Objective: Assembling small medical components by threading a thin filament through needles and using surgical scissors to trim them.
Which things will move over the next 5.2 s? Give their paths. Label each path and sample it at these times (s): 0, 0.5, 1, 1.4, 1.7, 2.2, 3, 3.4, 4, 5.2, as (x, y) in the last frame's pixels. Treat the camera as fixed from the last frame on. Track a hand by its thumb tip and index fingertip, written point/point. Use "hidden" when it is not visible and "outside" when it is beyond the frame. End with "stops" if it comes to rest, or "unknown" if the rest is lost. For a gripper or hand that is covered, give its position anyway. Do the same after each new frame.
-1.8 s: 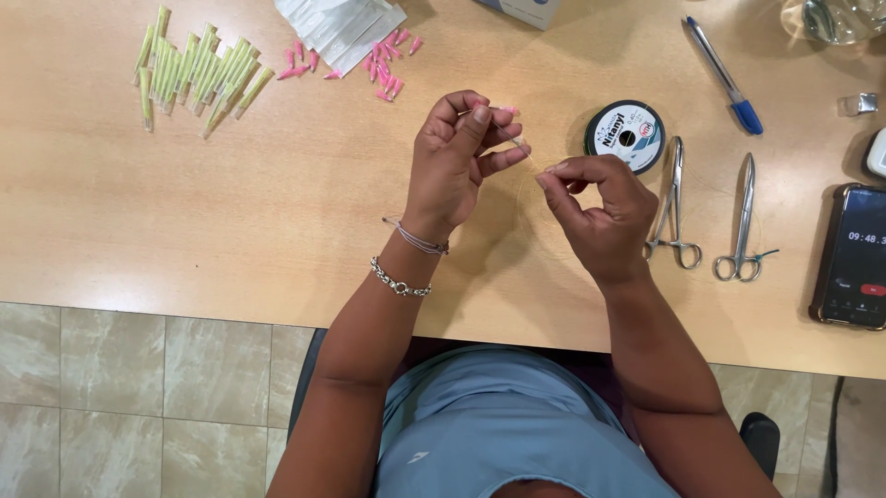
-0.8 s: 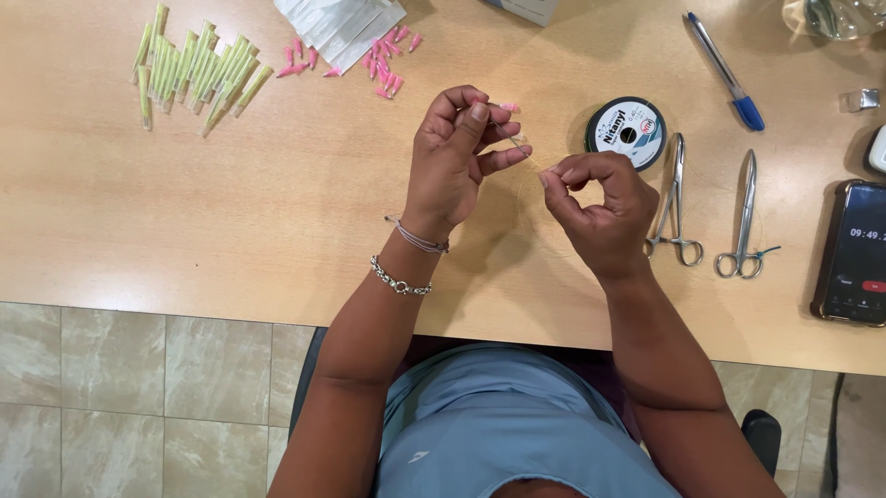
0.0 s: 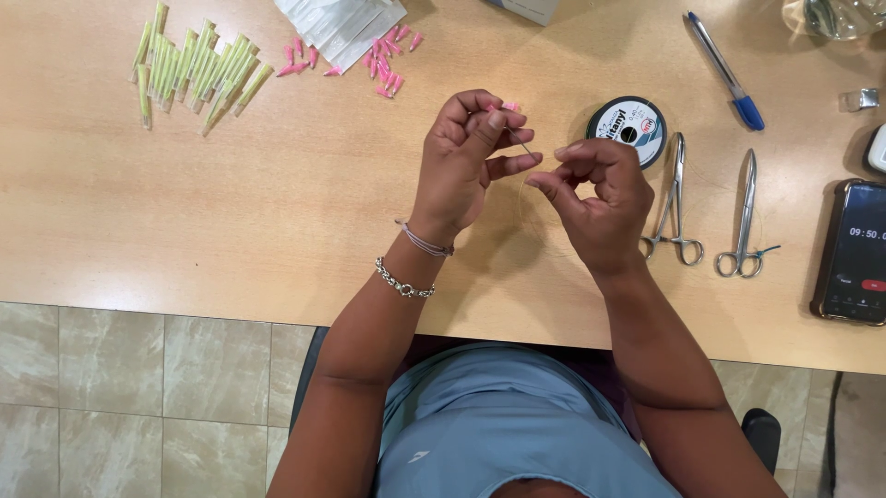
steel needle: (525, 148) (503, 128) (498, 124) (521, 140) (525, 143) (545, 205) (534, 190) (543, 204) stops
pink needle hub: (494, 111) (465, 95) (460, 93) (493, 108) (498, 110) (558, 177) (543, 153) (555, 167) stops
thin yellowish filament: (544, 174) (530, 158) (531, 156) (544, 166) (541, 169) (536, 235) (529, 230) (524, 232) (525, 234) (572, 139)
left hand: (501, 114)/(498, 110) (476, 104)/(466, 79) (473, 102)/(460, 77) (502, 116)/(486, 84) (506, 118)/(489, 89) (558, 185)/(561, 165) (544, 164)/(546, 143) (556, 178)/(559, 159) (552, 174)/(556, 153) (558, 178)/(560, 158)
right hand: (531, 177)/(577, 153) (538, 179)/(565, 149) (542, 172)/(560, 161) (541, 163)/(561, 154) (529, 178)/(569, 144) (560, 152)/(563, 145) (596, 134)/(608, 113) (585, 138)/(587, 133) (569, 151)/(574, 145) (602, 126)/(605, 118)

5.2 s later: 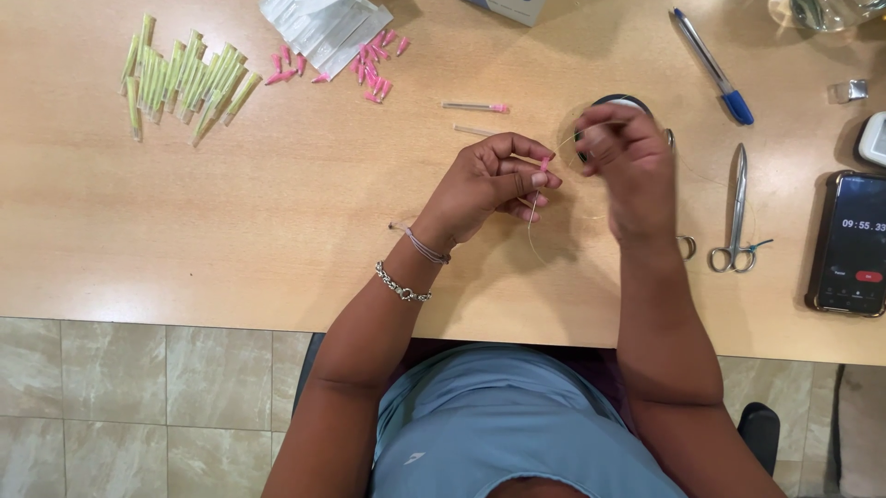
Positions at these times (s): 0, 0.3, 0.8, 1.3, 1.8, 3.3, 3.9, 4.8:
steel needle: (534, 202) (534, 203) (535, 202) (534, 204) (528, 194) (503, 136) (521, 119) (518, 99)
pink needle hub: (545, 165) (545, 166) (544, 165) (545, 166) (537, 163) (484, 117) (486, 115) (483, 103)
thin yellowish filament: (559, 140) (536, 255) (530, 240) (555, 150) (555, 150) hidden hidden hidden
curved steel forceps: (680, 228) (680, 228) (680, 228) (680, 228) (680, 228) (708, 194) (738, 216) (486, 159)
left hand: (546, 179)/(549, 159) (545, 180)/(549, 160) (546, 179)/(549, 158) (546, 179)/(549, 158) (535, 171)/(541, 149) (487, 122)/(485, 112) (476, 117)/(471, 113) (474, 102)/(470, 104)
right hand: (589, 126)/(591, 117) (572, 139)/(575, 132) (561, 145)/(565, 142) (564, 146)/(565, 143) (567, 142)/(569, 128) (671, 243)/(707, 233) (731, 271)/(698, 218) (474, 221)/(499, 203)

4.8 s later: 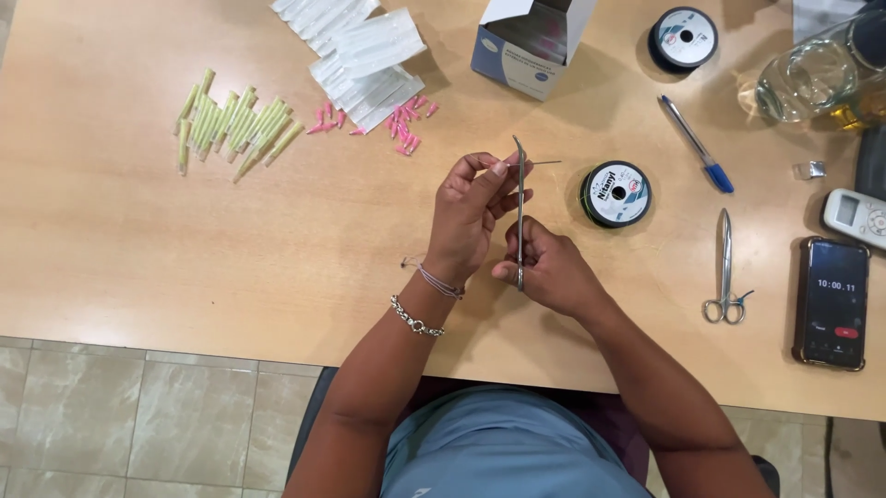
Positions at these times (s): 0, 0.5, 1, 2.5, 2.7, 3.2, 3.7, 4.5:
steel needle: (539, 163) (545, 164) (545, 163) (545, 165) (547, 163) (536, 171) (540, 177) (545, 183)
curved steel forceps: (521, 212) (529, 212) (530, 212) (530, 217) (530, 215) (524, 221) (518, 220) (545, 228)
left hand: (500, 164)/(495, 165) (507, 167)/(504, 164) (510, 170)/(512, 165) (514, 175)/(517, 173) (515, 172)/(516, 172) (506, 172)/(515, 182) (504, 176)/(504, 185) (504, 168)/(517, 170)
right hand: (492, 268)/(514, 252) (503, 265)/(525, 260) (504, 264)/(528, 260) (504, 262)/(524, 266) (505, 258)/(525, 265) (504, 261)/(519, 274) (500, 258)/(520, 265) (506, 287)/(541, 257)

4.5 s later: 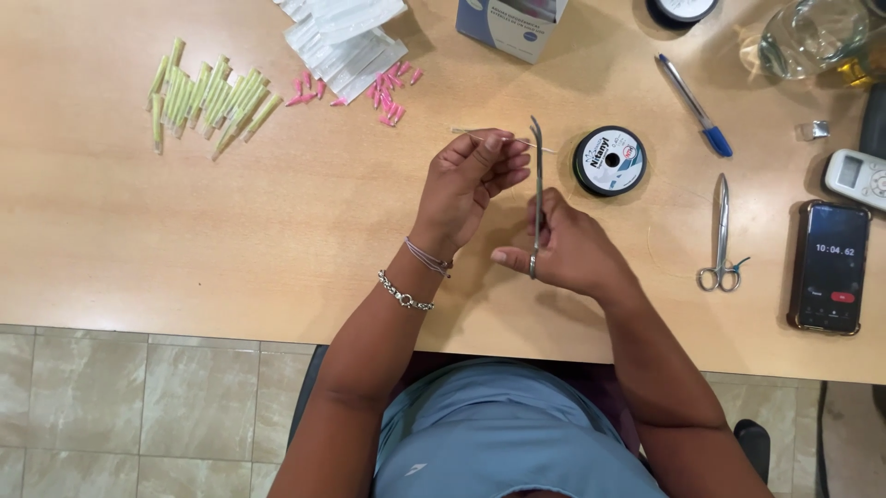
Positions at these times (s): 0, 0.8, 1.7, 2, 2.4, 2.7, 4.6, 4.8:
steel needle: (537, 148) (534, 139) hidden hidden hidden hidden (565, 156) (554, 172)
pink needle hub: hidden hidden hidden hidden hidden (352, 112) (365, 126) (365, 126)
curved steel forceps: (539, 196) (549, 266) stops
left hand: (494, 134)/(508, 136) (491, 142)/(510, 142) (497, 146)/(505, 144) (239, 108)/(241, 97) (172, 134)/(169, 125) (358, 115)/(355, 109) (562, 179)/(568, 173) (545, 178)/(540, 182)
right hand: (498, 259)/(534, 227) (567, 268)/(566, 234) (688, 114)/(705, 120) (848, 142)/(831, 134) outside/(871, 138) (711, 111)/(728, 122) (573, 156)/(577, 163) (556, 167)/(566, 168)

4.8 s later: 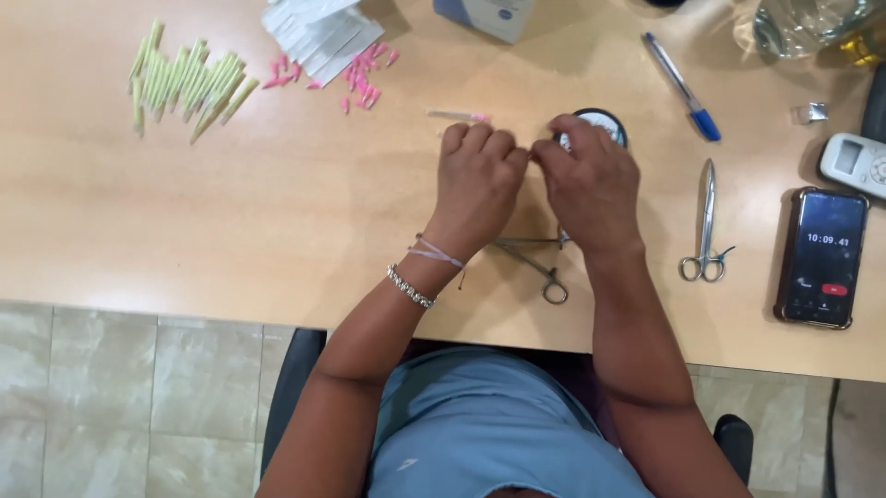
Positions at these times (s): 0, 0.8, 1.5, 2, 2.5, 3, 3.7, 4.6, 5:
steel needle: (530, 152) (526, 180) stops
thin yellowish filament: hidden (543, 143) (557, 106) (553, 102) (552, 100) (551, 101) (551, 101) (549, 101) (541, 161)
left hand: (522, 158)/(516, 163) (527, 170)/(531, 161) (532, 181)/(538, 172) stops
right hand: (532, 146)/(543, 148) (556, 139)/(545, 135) (552, 146)/(553, 154) (551, 156)/(551, 157) (548, 156)/(547, 159) stops

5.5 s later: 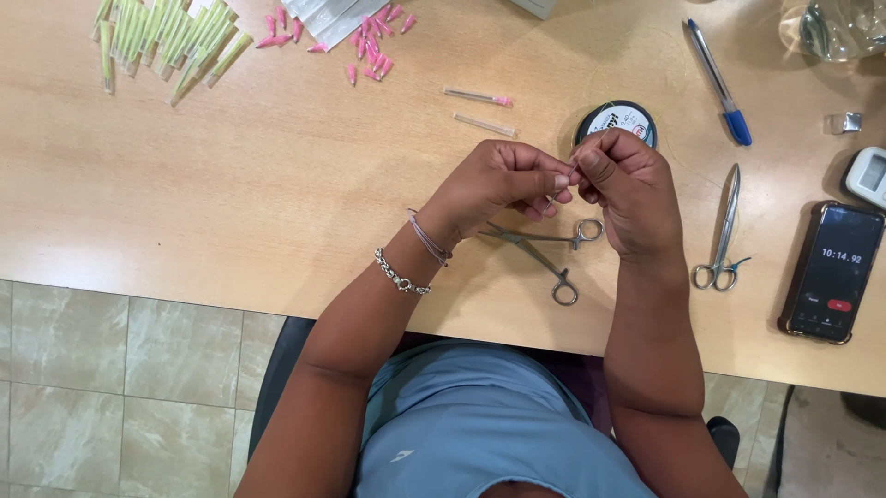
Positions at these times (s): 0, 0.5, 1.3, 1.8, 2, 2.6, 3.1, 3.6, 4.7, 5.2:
steel needle: (563, 180) (563, 181) (557, 166) (559, 158) (564, 164) (584, 175) (579, 172) (568, 159) (576, 168) (587, 194)
thin yellowish filament: (576, 159) (576, 157) (577, 148) (552, 120) (577, 112) (660, 86) (657, 84) (597, 93) (593, 97) (574, 111)
steel surgical scissors: (724, 237) (724, 237) (724, 237) (724, 237) (724, 237) (724, 237) (725, 228) (615, 281) (642, 258) (725, 234)
left hand: (566, 182)/(572, 175) (566, 184)/(572, 176) (558, 164)/(564, 155) (550, 143)/(550, 136) (555, 149)/(556, 140) (574, 165)/(573, 161) (570, 160)/(569, 155) (557, 151)/(557, 148) (566, 160)/(566, 157) (580, 173)/(583, 167)
right hand: (581, 149)/(582, 160) (582, 148)/(582, 159) (588, 145)/(580, 146) (572, 179)/(576, 172) (579, 186)/(583, 183) (718, 278)/(747, 265) (713, 274)/(729, 268) (565, 317)/(600, 297) (584, 281)/(614, 278) (678, 282)/(752, 259)

